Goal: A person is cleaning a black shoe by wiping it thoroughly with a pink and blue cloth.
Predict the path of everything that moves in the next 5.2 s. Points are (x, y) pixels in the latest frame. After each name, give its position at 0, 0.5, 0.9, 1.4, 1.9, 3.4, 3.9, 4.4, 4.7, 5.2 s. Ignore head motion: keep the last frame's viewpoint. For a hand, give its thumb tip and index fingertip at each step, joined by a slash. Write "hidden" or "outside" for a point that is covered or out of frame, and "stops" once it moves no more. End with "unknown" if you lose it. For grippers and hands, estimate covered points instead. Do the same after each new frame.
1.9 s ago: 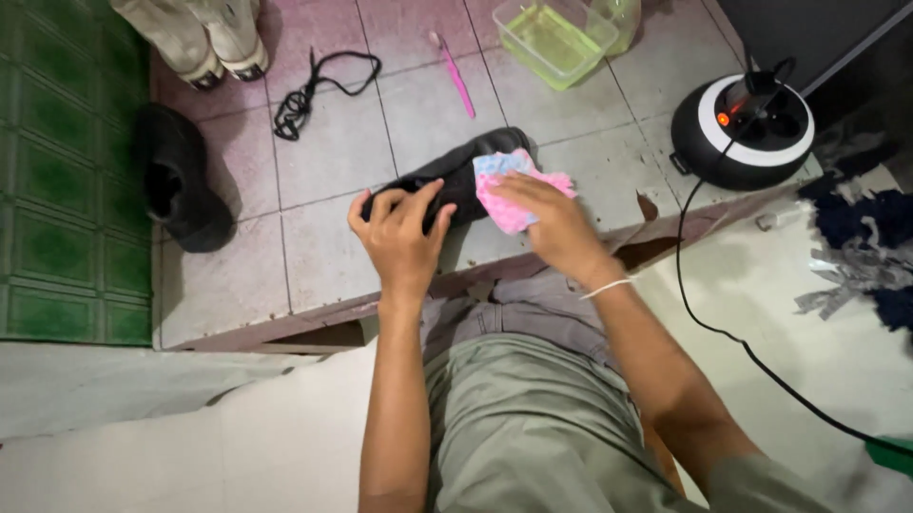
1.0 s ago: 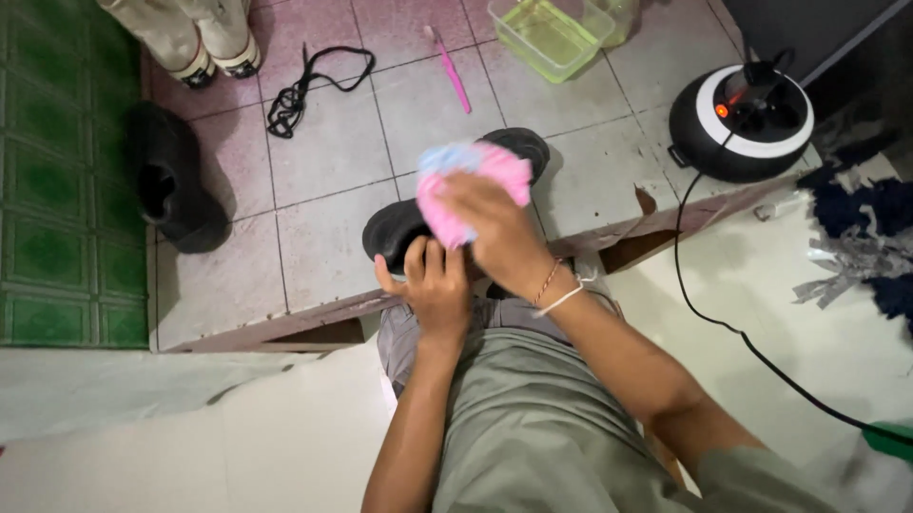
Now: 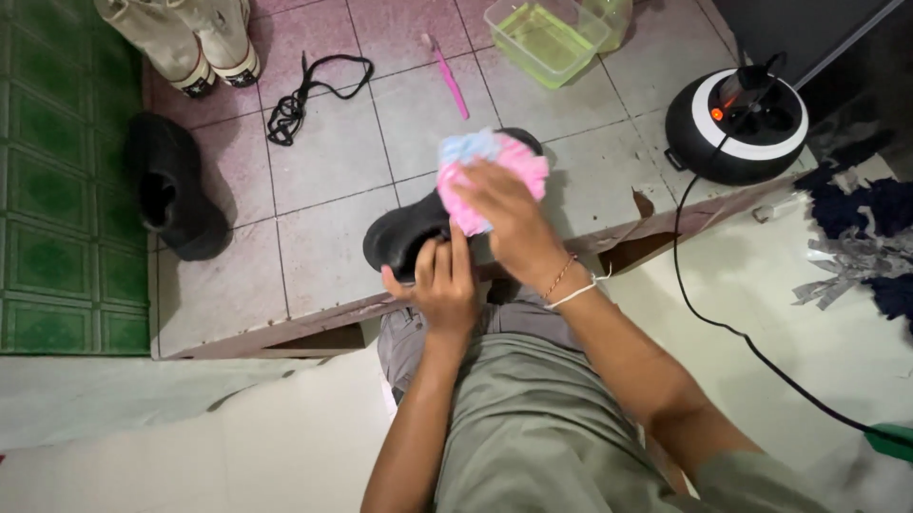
black shoe: (451, 204) (446, 199) (452, 186) (443, 187) (448, 192) (434, 204) (433, 203) (438, 195) (430, 207) (430, 209)
pink and blue cloth: (488, 177) (525, 136) (523, 153) (506, 206) (568, 177) (431, 236) (466, 145) (437, 243) (459, 178) (469, 167)
left hand: (453, 243)/(455, 228) (468, 238)/(449, 216) (455, 218)/(439, 189) (444, 216)/(429, 182) (427, 240)/(394, 241) (343, 245)/(369, 267) (371, 231)/(401, 232) (364, 234)/(397, 248) (376, 229)/(399, 258) (375, 231)/(393, 260)
right hand: (477, 196)/(450, 186) (536, 161)/(506, 131) (535, 182)/(513, 143) (520, 226)/(484, 202) (584, 179)/(588, 166) (431, 266)/(394, 264) (505, 174)/(450, 149) (436, 283)/(405, 275) (468, 191)/(435, 195) (470, 188)/(433, 182)

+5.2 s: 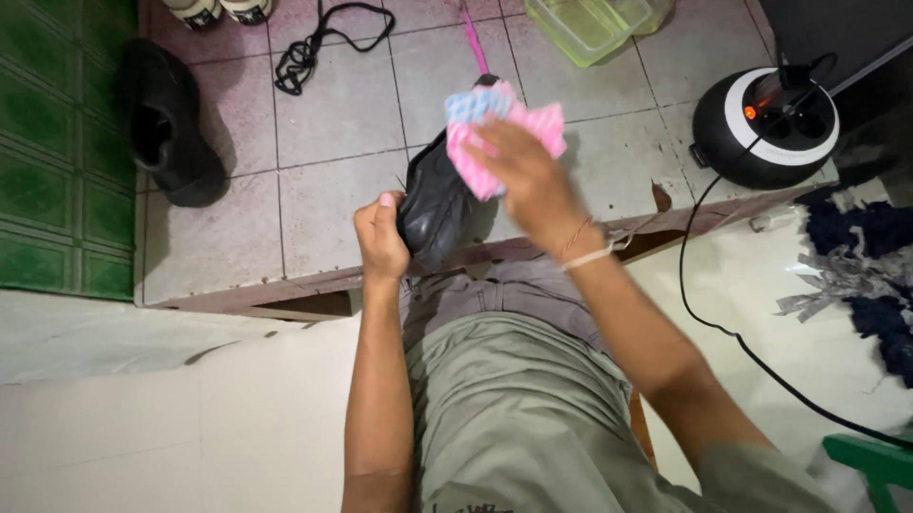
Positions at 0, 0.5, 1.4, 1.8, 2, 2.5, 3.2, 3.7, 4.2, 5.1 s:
pink and blue cloth: (499, 135) (468, 187) (440, 224) (464, 187) (460, 199) (506, 140) (475, 224) (557, 101) (488, 122) (444, 226)
left hand: (388, 192)/(404, 226) (390, 196)/(405, 227) (366, 195)/(414, 222) (368, 198)/(409, 230) (366, 190)/(420, 225) (372, 196)/(407, 230) stops
right hand: (497, 159)/(459, 147) (464, 210)/(428, 207) (425, 261)/(395, 250) (457, 220)/(416, 214) (469, 224)/(425, 226) (518, 170)/(473, 152) (510, 270)/(449, 249) (581, 97)/(585, 78) (500, 154)/(460, 130) (442, 268)/(412, 264)

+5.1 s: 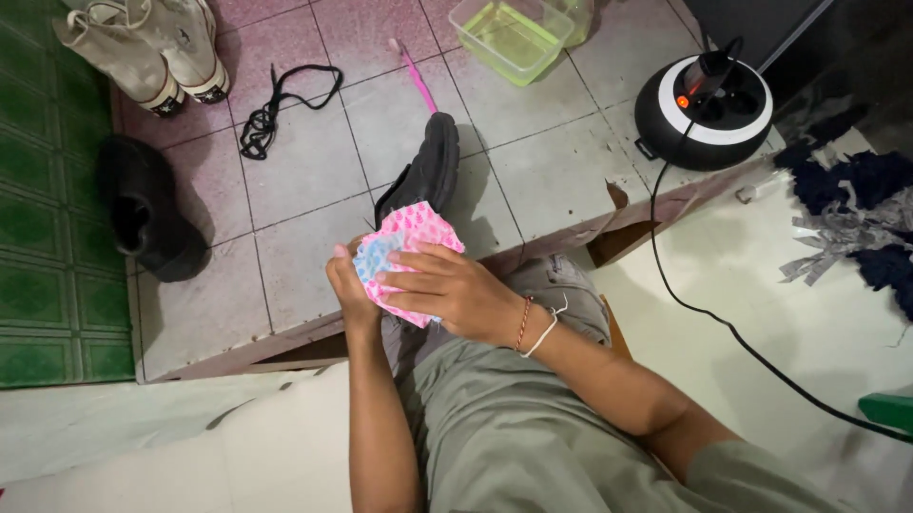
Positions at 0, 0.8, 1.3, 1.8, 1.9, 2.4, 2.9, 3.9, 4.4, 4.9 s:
pink and blue cloth: (407, 259) (408, 241) (432, 139) (434, 112) (432, 109) (465, 123) (493, 124) (464, 158) (464, 160) (377, 241)
left hand: (339, 242)/(382, 258) (345, 237)/(378, 268) (349, 238)/(390, 255) (362, 239)/(369, 270) (361, 239)/(369, 269) (360, 226)/(370, 261) (367, 238)/(346, 203) (394, 253)/(418, 254) (385, 264)/(389, 267) (362, 279)/(368, 288)
right hand: (411, 300)/(383, 301) (423, 260)/(379, 270) (465, 160)/(398, 168) (475, 135)/(411, 125) (471, 129)/(410, 122) (486, 156)/(453, 123) (515, 150)/(498, 113) (473, 180)/(435, 163) (469, 187)/(435, 174) (374, 286)/(351, 278)

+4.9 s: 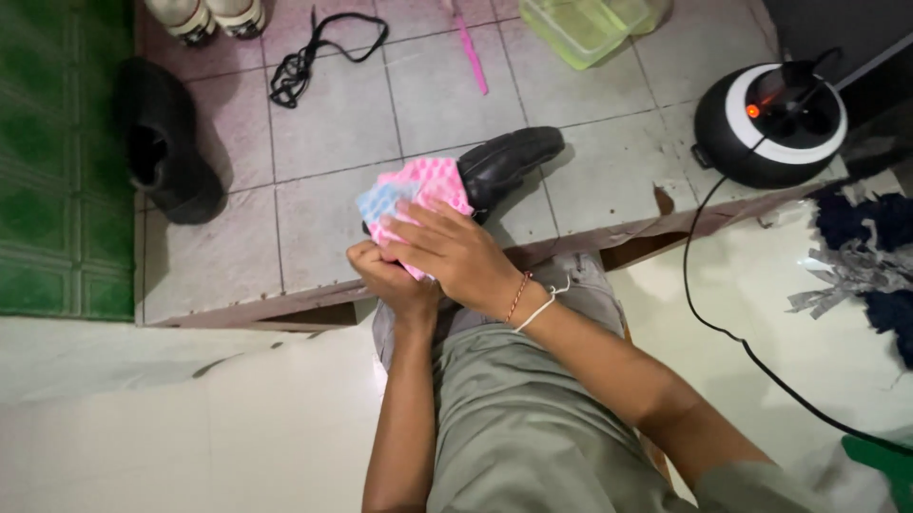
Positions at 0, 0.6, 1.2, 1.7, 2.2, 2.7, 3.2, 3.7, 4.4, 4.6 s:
black shoe: (464, 185) (465, 184) (463, 189) (469, 185) (470, 188) (459, 180) (455, 159) (466, 184) stops
pink and blue cloth: (414, 209) (425, 212) (487, 171) (603, 164) (561, 115) (446, 204) (455, 192) (497, 144) (474, 173) (495, 150)
left hand: (386, 247)/(391, 258) (406, 242)/(397, 255) (408, 246)/(411, 257) (404, 242)/(405, 250) (419, 245)/(403, 230) (419, 244)/(392, 220) (441, 236)/(418, 222) (446, 240)/(429, 228) stops
right hand: (405, 256)/(381, 245) (427, 244)/(392, 238) (496, 192)/(468, 188) (626, 163)/(629, 136) (570, 136)/(563, 109) (471, 220)/(443, 208) (456, 217)/(434, 208) (500, 185)/(468, 149) (480, 200)/(446, 185) (491, 181)/(469, 159)

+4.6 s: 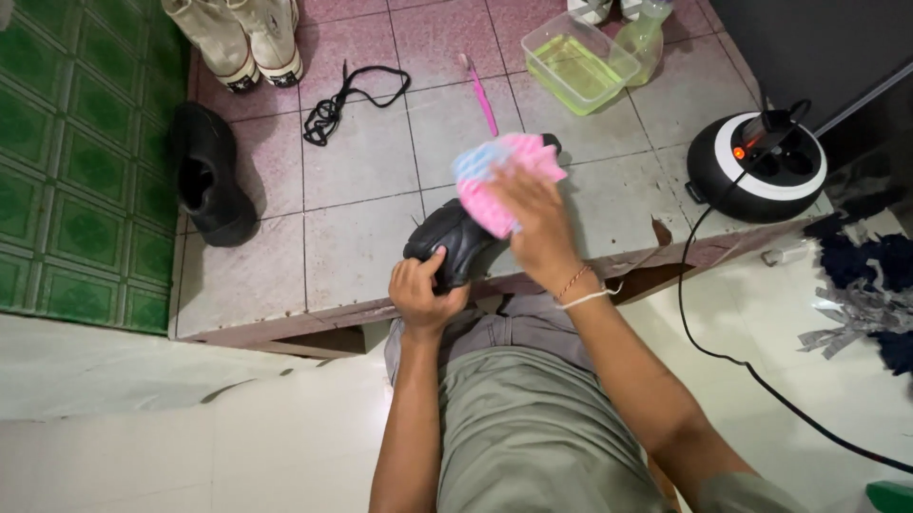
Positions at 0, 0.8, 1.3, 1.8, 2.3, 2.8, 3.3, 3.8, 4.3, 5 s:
black shoe: (478, 209) (479, 207) (480, 212) (480, 217) (478, 214) (470, 194) (459, 192) (470, 210) (477, 216) (489, 220)
pink and blue cloth: (505, 180) (603, 191) (569, 153) (520, 175) (546, 151) (616, 165) (486, 164) (510, 156) (512, 170) (469, 228)
left hand: (457, 265)/(441, 251) (448, 267)/(438, 251) (442, 267)/(434, 250) (450, 269)/(440, 253) (450, 266)/(438, 250) (435, 251)/(425, 239) (430, 257)/(430, 252) (444, 266)/(443, 259) (457, 278)/(452, 277) (461, 291)/(450, 293)
right hand: (501, 207)/(481, 187) (611, 184)/(625, 167) (581, 180)/(577, 147) (525, 202)/(500, 190) (557, 178)/(535, 162) (636, 173)/(643, 155) (497, 186)/(480, 179) (526, 181)/(510, 162) (528, 190)/(489, 178) (492, 246)/(459, 242)

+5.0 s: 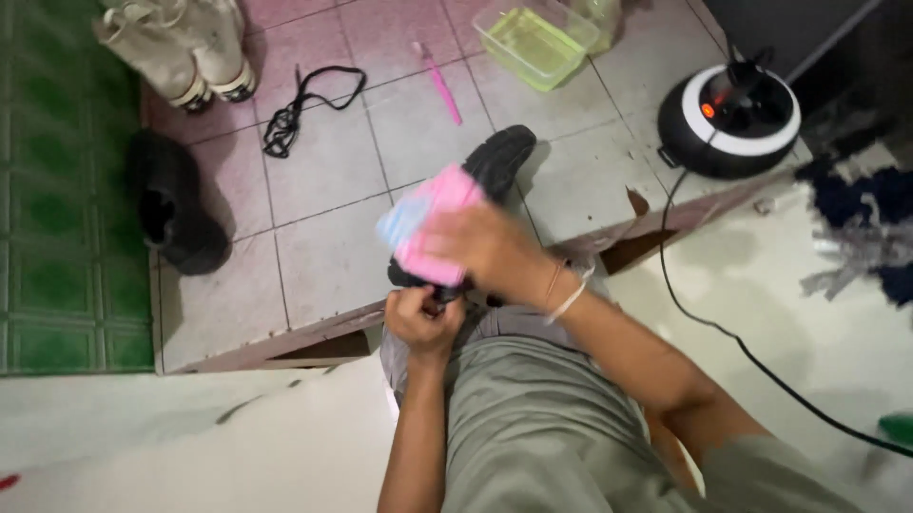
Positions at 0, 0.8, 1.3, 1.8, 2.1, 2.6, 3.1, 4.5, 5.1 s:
black shoe: (456, 211) (455, 200) (443, 196) (444, 206) (435, 204) (430, 190) (426, 201) stops
pink and blue cloth: (432, 224) (520, 127) (579, 130) (538, 115) (515, 174) (517, 183) (474, 187) (519, 171) (518, 172)
left hand: (439, 286)/(428, 290) (417, 268)/(421, 246) (393, 266)/(387, 245) (369, 238)/(380, 212) (365, 223)/(373, 208) (424, 231)/(353, 191) (378, 221)/(358, 207) (352, 230)/(382, 225) (368, 247)/(378, 256)
right hand: (458, 239)/(426, 239) (540, 166)/(520, 120) (597, 120)/(604, 101) (559, 131)/(540, 92) (511, 194)/(486, 182) (523, 199)/(493, 183) (477, 204)/(456, 194) (532, 179)/(533, 146) (532, 180)/(531, 148)

